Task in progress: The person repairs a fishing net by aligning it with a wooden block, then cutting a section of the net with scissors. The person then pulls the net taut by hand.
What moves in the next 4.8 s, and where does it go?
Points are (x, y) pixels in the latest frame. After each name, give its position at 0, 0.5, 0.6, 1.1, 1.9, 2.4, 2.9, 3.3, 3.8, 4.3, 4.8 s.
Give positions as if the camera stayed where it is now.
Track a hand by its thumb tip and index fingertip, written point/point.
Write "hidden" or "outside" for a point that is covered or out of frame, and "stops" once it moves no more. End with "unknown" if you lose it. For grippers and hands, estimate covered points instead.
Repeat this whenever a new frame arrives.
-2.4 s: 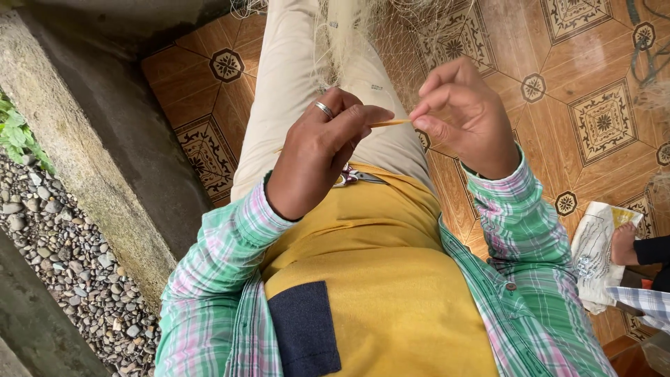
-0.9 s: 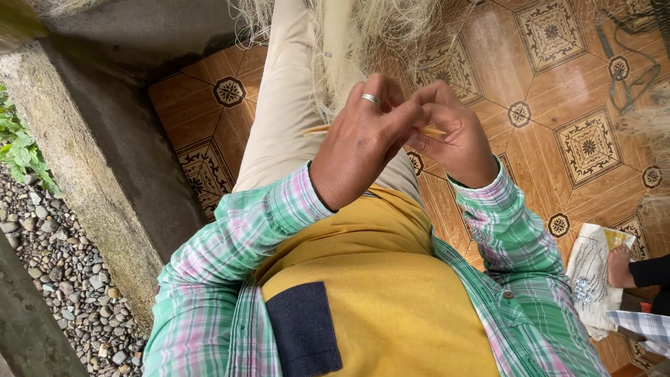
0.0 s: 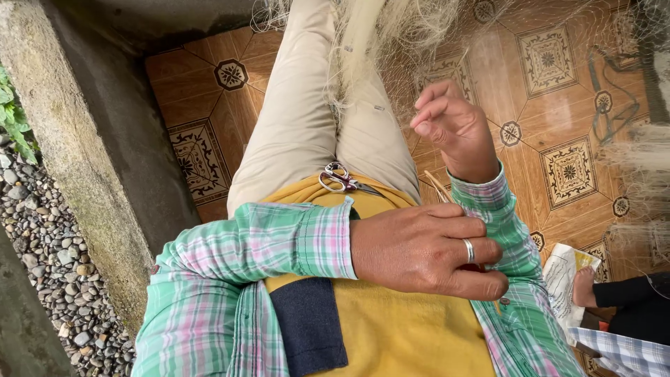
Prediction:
yellow netting needle: (467, 239) (395, 211) (391, 199) (382, 142) (385, 145) (384, 144) (385, 143) (390, 145) (393, 149) (374, 153) (328, 147)
pale nylon fishing net: (408, 42) (396, 66) (397, 68) (401, 72) (400, 75) (399, 75) (400, 76) stops
left hand: (496, 283)/(493, 281) (413, 214)/(421, 208) (411, 201)/(415, 195) (384, 140)/(387, 138) (385, 144)/(385, 138) (384, 143)/(387, 137) (385, 142)/(386, 138) (392, 144)/(403, 130) (398, 152)/(418, 143) (381, 154)/(399, 149) (304, 156)/(300, 156)
right hand: (417, 125)/(415, 123) (421, 138)/(419, 136) (422, 138)/(422, 138) (420, 147)/(421, 146) (409, 149)/(409, 148) (407, 150)/(406, 147) (407, 148)/(406, 146) (404, 150)/(400, 143) (412, 151)/(409, 144) (408, 148)/(407, 145) (403, 143)/(403, 140)

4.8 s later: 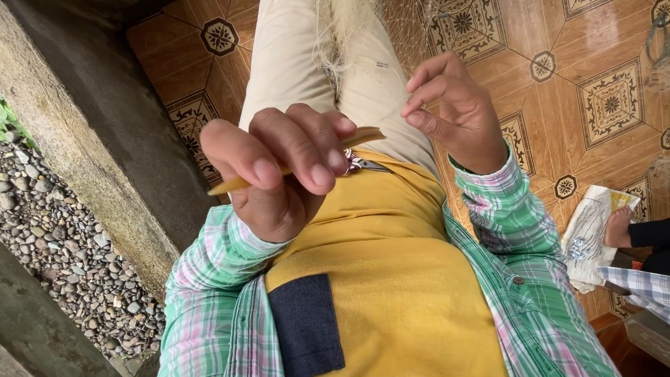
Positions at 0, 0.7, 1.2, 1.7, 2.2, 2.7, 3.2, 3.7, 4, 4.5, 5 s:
yellow netting needle: (298, 160) (333, 151) (337, 184) (328, 197) (320, 193) (332, 132) (331, 134) (334, 130) (334, 132) (337, 127) (343, 133)
pale nylon fishing net: (406, 31) (385, 43) (372, 46) (373, 44) (376, 43) (373, 45) (378, 41) (374, 41) stops
left hand: (267, 180)/(266, 175) (377, 157)/(354, 105) (382, 183)/(364, 179) (379, 204)/(357, 204) (354, 183)/(339, 190) (381, 129)/(382, 114) (375, 134)/(371, 122) (384, 133)/(381, 115) (384, 132)/(378, 126) stops
right hand: (408, 115)/(408, 112) (398, 120)/(398, 119) (386, 126)/(389, 123) (388, 125)/(389, 122) (392, 124)/(392, 121) (384, 131)/(391, 127) (391, 127)/(393, 124) (387, 131)/(388, 126) (386, 130)/(391, 128) (393, 123)/(391, 125) (384, 129)/(389, 127)

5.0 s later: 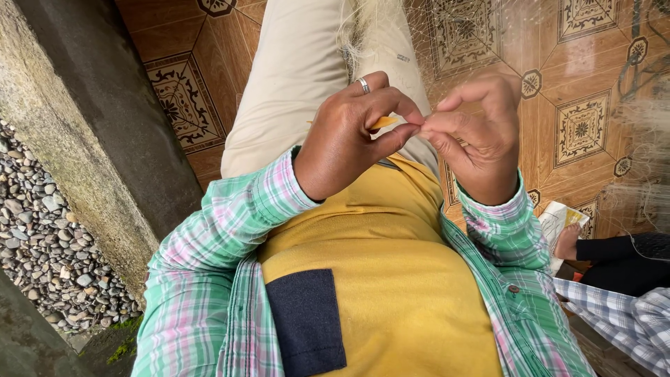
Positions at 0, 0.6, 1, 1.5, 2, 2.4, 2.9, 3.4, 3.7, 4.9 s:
yellow netting needle: (375, 124) (375, 116) (358, 137) (360, 138) (375, 129) (377, 129) (382, 127) (384, 126) (378, 123) (360, 169)
left hand: (417, 124)/(418, 121) (409, 126)/(408, 122) (421, 125)/(419, 123) (405, 130)/(412, 124) (415, 130)/(426, 119) (421, 137)/(424, 127) (415, 133)/(417, 128) (408, 137)/(413, 129) (400, 136)/(402, 128) (420, 180)/(411, 145)
right hand: (421, 126)/(423, 124) (434, 118)/(433, 113) (427, 121)/(431, 118) (425, 126)/(429, 121) (429, 131)/(428, 129) (425, 137)/(427, 132) (425, 135)/(425, 134) (432, 134)/(428, 130) (433, 133)/(432, 127) (440, 132)/(436, 127)

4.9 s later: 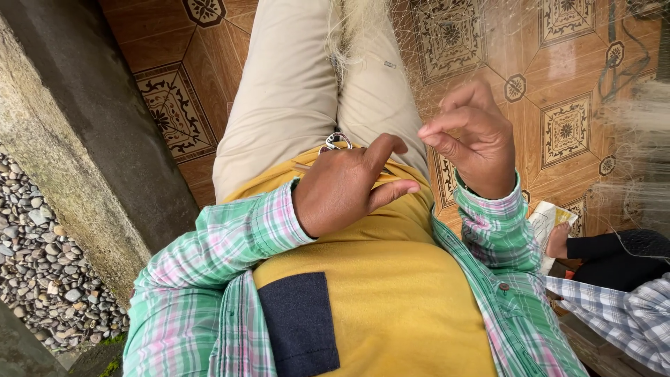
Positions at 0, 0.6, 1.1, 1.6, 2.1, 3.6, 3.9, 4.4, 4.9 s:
yellow netting needle: (351, 173) (358, 189) (357, 177) (348, 151) (351, 151) (361, 158) (358, 168) (357, 167) (363, 165)
left hand: (410, 182)/(401, 149) (413, 199)/(408, 193) (415, 191)/(395, 180) (410, 141)/(410, 141) (409, 142)/(402, 140) (409, 157)/(409, 154) (425, 176)/(430, 126) (417, 180)/(408, 174) (418, 186)/(407, 185)
right hand: (427, 135)/(423, 130) (426, 136)/(423, 132) (427, 137)/(423, 135) (416, 143)/(422, 140) (406, 147)/(413, 142) (431, 142)/(428, 139) (433, 137)/(431, 132) (435, 137)/(431, 133) (439, 133)/(434, 131)

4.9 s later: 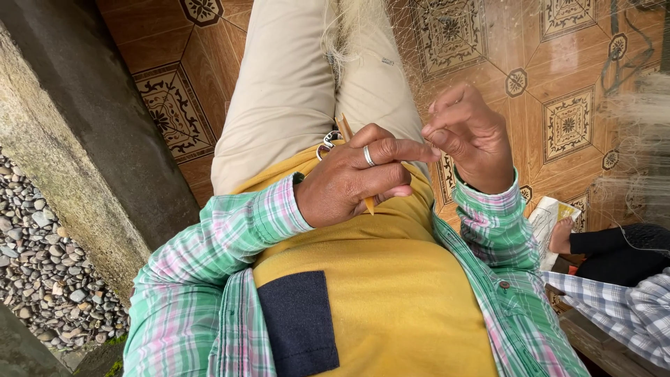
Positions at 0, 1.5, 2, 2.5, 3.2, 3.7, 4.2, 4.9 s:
yellow netting needle: (357, 165) (368, 196) (376, 199) (376, 196) (385, 197) (356, 193) (379, 119) (332, 107)
pale nylon fishing net: (415, 37) (417, 35) (417, 35) (418, 34) (397, 16) (408, 5) (444, 23) (417, 41)
left hand: (413, 187)/(402, 185) (413, 206)/(412, 201) (421, 213)/(426, 204) (419, 208)/(424, 200) (429, 214)/(413, 211) (384, 179)/(399, 166) (433, 128)/(430, 111) (373, 97)/(380, 101)
right hand: (435, 132)/(430, 130) (428, 133)/(423, 131) (417, 142)/(412, 136) (424, 154)/(414, 146) (409, 128)/(406, 136) (450, 114)/(436, 121) (450, 137)/(432, 134) (445, 109)/(432, 106)

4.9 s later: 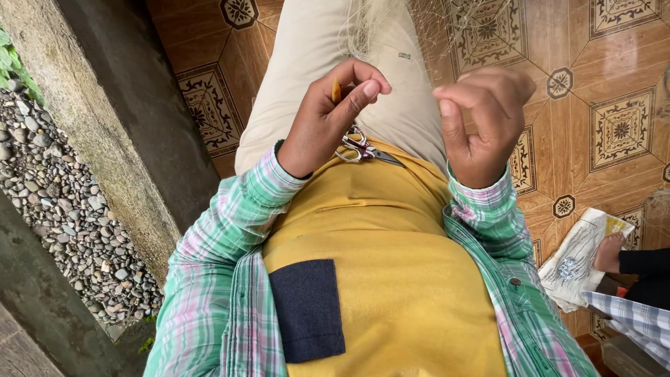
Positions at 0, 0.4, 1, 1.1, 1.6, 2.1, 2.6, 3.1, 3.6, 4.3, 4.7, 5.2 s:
yellow netting needle: (336, 94) (342, 105) (349, 104) (347, 100) (357, 102) (359, 101) (337, 95) (357, 112) (360, 99) (354, 106) (358, 105) (349, 118)
left hand: (375, 84)/(384, 89) (390, 104)/(388, 99) (392, 104)/(384, 107) (396, 100)/(379, 101) (399, 100)/(393, 105) (409, 98)/(403, 100) (381, 84)/(377, 90) (426, 107)/(418, 92) (394, 92)/(393, 93) (386, 102)/(383, 105) (394, 100)/(389, 105) (395, 118)/(396, 120)
right hand: (449, 96)/(439, 94) (446, 106)/(432, 109) (449, 119)/(430, 118) (452, 120)/(431, 121) (442, 127)/(417, 123) (434, 138)/(410, 132) (460, 124)/(437, 116) (456, 140)/(429, 137) (450, 114)/(448, 119) (445, 108)/(439, 99) (449, 109)/(444, 104) (459, 105)/(453, 105)

